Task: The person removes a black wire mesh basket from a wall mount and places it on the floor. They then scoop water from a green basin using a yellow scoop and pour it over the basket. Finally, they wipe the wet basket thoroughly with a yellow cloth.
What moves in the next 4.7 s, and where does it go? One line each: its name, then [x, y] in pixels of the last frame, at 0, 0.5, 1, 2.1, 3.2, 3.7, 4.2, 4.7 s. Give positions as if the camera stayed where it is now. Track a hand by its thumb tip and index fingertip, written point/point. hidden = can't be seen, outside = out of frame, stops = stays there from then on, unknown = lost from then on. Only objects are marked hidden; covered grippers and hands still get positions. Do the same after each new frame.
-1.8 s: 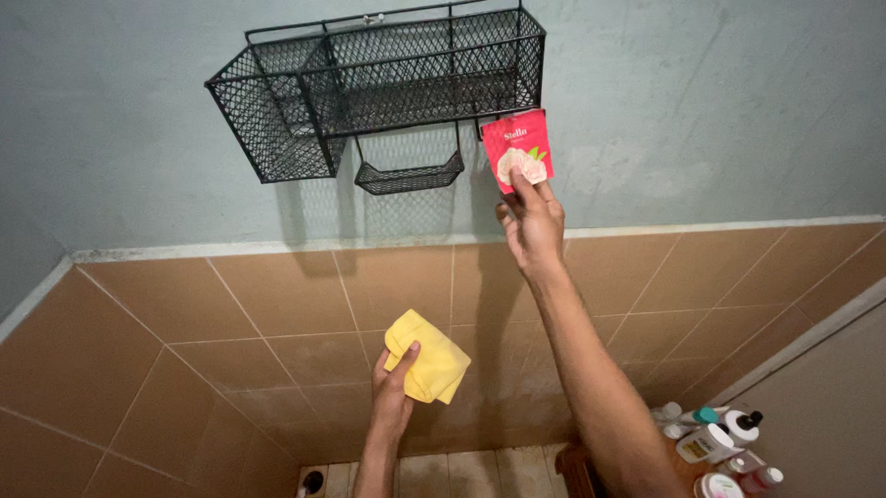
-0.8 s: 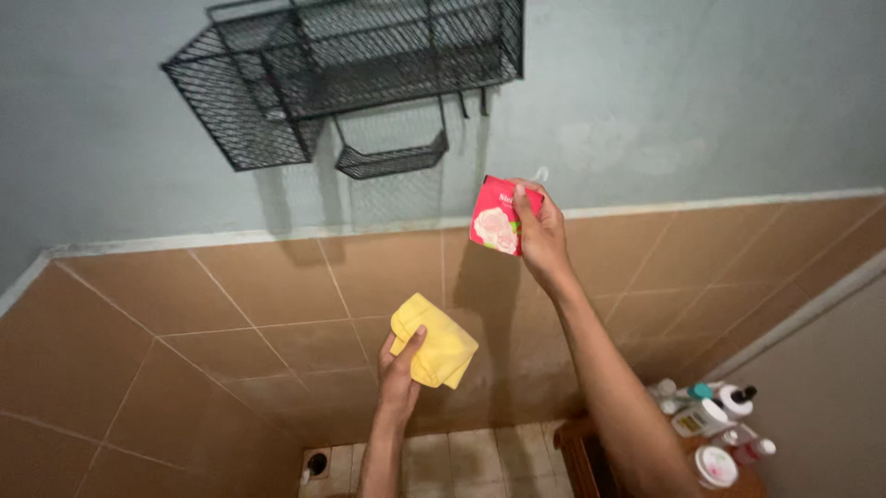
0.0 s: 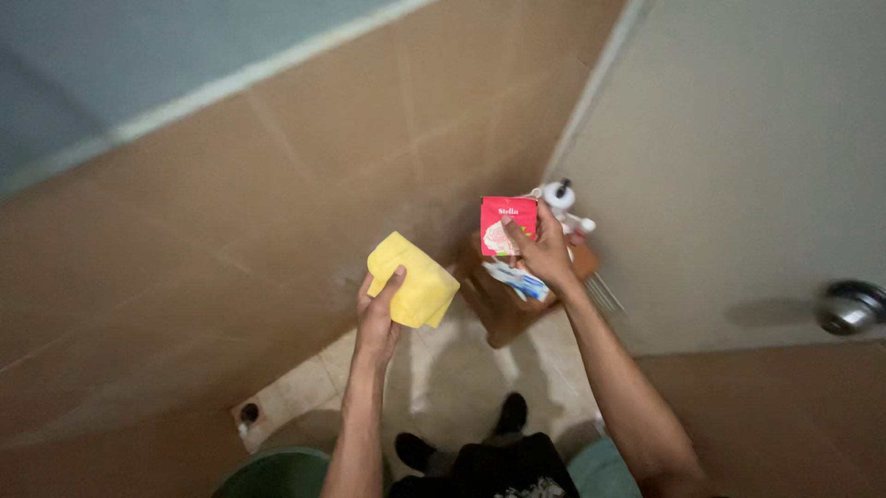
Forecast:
red air freshener packet: [508, 225] [587, 276] [572, 275] [553, 267] stops
yellow cloth: [413, 281] [514, 281] [526, 283] [544, 282] [612, 272] [592, 273] [588, 272] [585, 260]
left hand: [398, 270]/[399, 255] [506, 270]/[504, 259] [519, 274]/[514, 264] [536, 273]/[533, 265] [548, 290]/[542, 284] [545, 291]/[540, 284] stops
right hand: [506, 222]/[512, 211] [592, 284]/[594, 272] [586, 280]/[589, 268] [589, 272]/[602, 268] [619, 284]/[619, 283] [600, 277]/[600, 279] [599, 273]/[595, 279] [591, 260]/[597, 256]

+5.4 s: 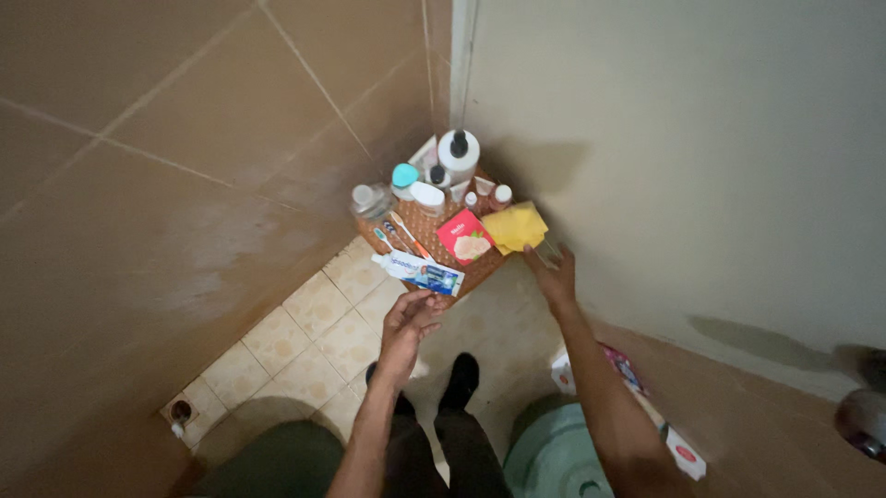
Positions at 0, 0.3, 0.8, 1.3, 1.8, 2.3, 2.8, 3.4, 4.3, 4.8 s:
black wire mesh basket: hidden hidden hidden hidden hidden hidden hidden outside [49, 448] [115, 452]
left hand: [430, 307]/[430, 293] [398, 324]/[400, 309] [151, 470]/[164, 450] outside unknown
right hand: [529, 252]/[565, 244] [497, 288]/[521, 270] [254, 407]/[264, 348] outside unknown

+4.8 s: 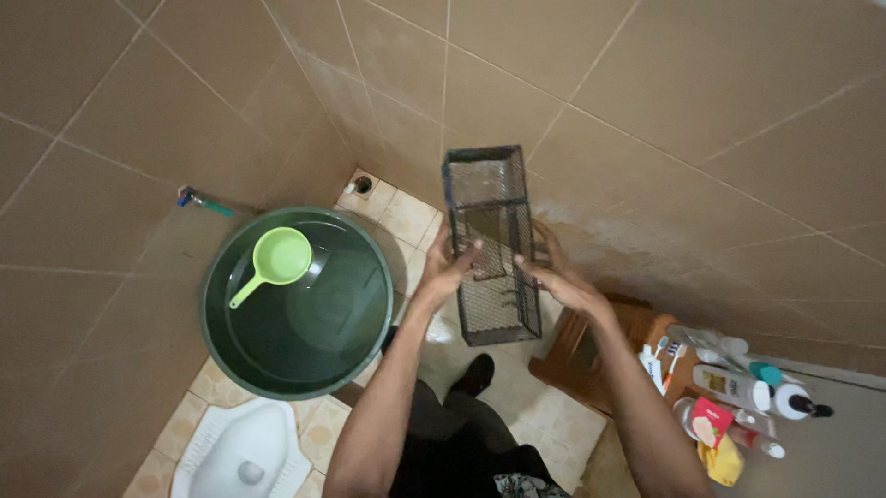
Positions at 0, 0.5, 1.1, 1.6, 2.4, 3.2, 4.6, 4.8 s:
black wire mesh basket: [493, 246] [462, 235] [426, 241] [423, 241] [428, 255] [464, 284] stops
yellow-green plastic water scoop: [281, 257] [281, 257] [281, 257] [250, 260] [250, 261] [333, 253] [427, 232] [427, 232]
left hand: [479, 252]/[453, 211] [421, 237]/[410, 215] [270, 288]/[264, 282] [248, 288]/[229, 276] [268, 298]/[266, 290] [340, 298]/[340, 299] [419, 270]/[409, 263] [421, 269]/[411, 261]
right hand: [518, 264]/[540, 227] [489, 248]/[489, 232] [442, 246]/[434, 240] [437, 247]/[436, 245] [442, 257]/[440, 258] [476, 293]/[490, 269] [486, 290]/[497, 275] [483, 290]/[493, 271]

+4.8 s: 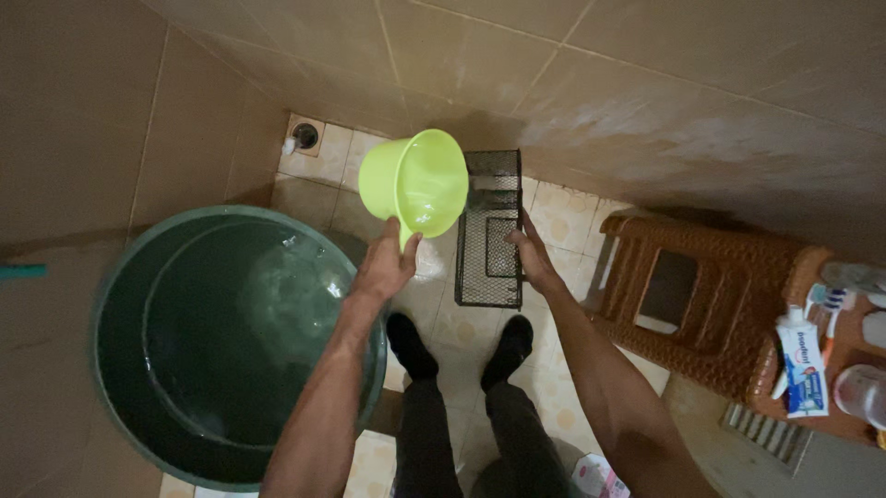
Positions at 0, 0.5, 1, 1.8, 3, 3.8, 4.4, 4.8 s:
black wire mesh basket: [490, 230] [488, 227] [485, 222] [509, 223] hidden [479, 229] [433, 241] [403, 241]
yellow-green plastic water scoop: [415, 184] [413, 181] [420, 180] [439, 186] [476, 191] [355, 193] [234, 276] [239, 268]
left hand: [418, 235]/[401, 223] [416, 235]/[401, 228] [423, 237]/[407, 224] [434, 258]/[416, 244] [434, 263]/[425, 251] [364, 261]/[369, 254] [272, 319]/[258, 312] [268, 309]/[248, 302]
right hand: [511, 237]/[518, 204] [511, 234]/[518, 212] [506, 224]/[512, 205] [533, 214]/[509, 227] [519, 218]/[483, 218] [516, 225]/[477, 233] [464, 218]/[441, 239] [420, 221]/[419, 229]

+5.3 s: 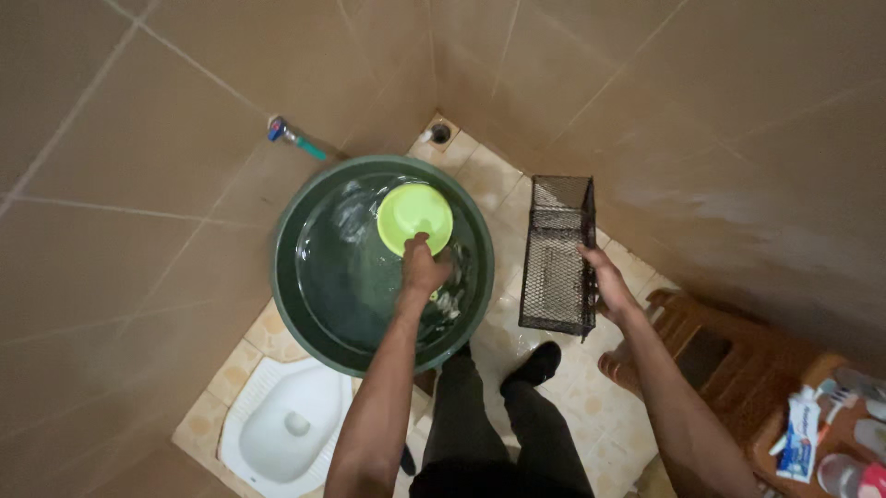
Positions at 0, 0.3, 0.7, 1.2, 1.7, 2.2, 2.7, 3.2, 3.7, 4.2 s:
black wire mesh basket: [559, 255] [613, 244] [734, 302] outside outside outside outside outside outside outside
yellow-green plastic water scoop: [414, 219] [431, 248] stops
left hand: [446, 250]/[426, 233] [527, 221]/[512, 197] [694, 236]/[681, 177] outside/[864, 253] outside outside outside outside outside outside
right hand: [583, 246]/[576, 244] [639, 257]/[658, 219] [750, 349]/[815, 273] [869, 434]/outside [885, 448]/outside outside outside outside outside outside

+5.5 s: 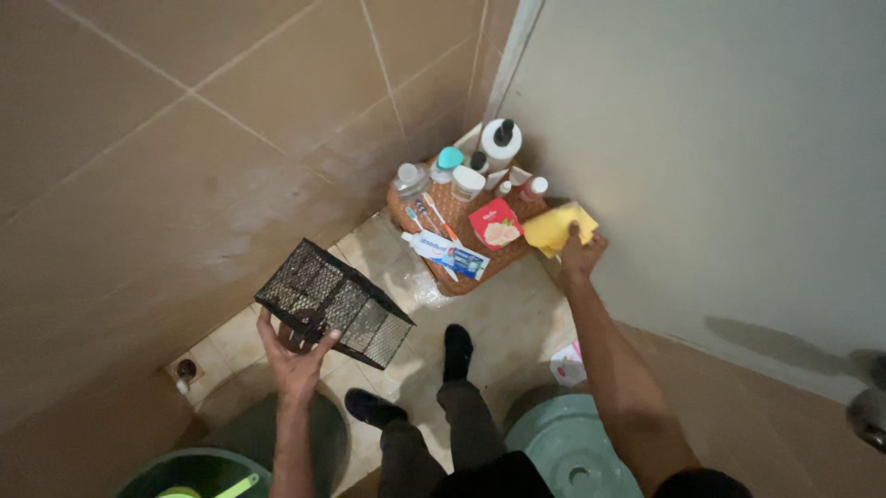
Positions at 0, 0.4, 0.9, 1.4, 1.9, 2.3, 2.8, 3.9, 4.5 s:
yellow cloth: [558, 228] [539, 256] [336, 339] [43, 459] [53, 449] outside outside outside outside
black wire mesh basket: [334, 304] [311, 313] [236, 348] [102, 394] [54, 385] [44, 412] [42, 414] [36, 400] [44, 393]
left hand: [336, 335]/[274, 302] [295, 338]/[240, 316] [209, 372]/[153, 344] [140, 430]/[46, 386] [119, 433]/outside [136, 430]/outside [125, 430]/outside [122, 425]/outside [134, 417]/outside
right hand: [577, 215]/[593, 223] [548, 250]/[564, 247] [342, 344]/[331, 317] [96, 454]/[7, 454] [121, 464]/[5, 469] [59, 438]/outside [45, 448]/outside outside outside

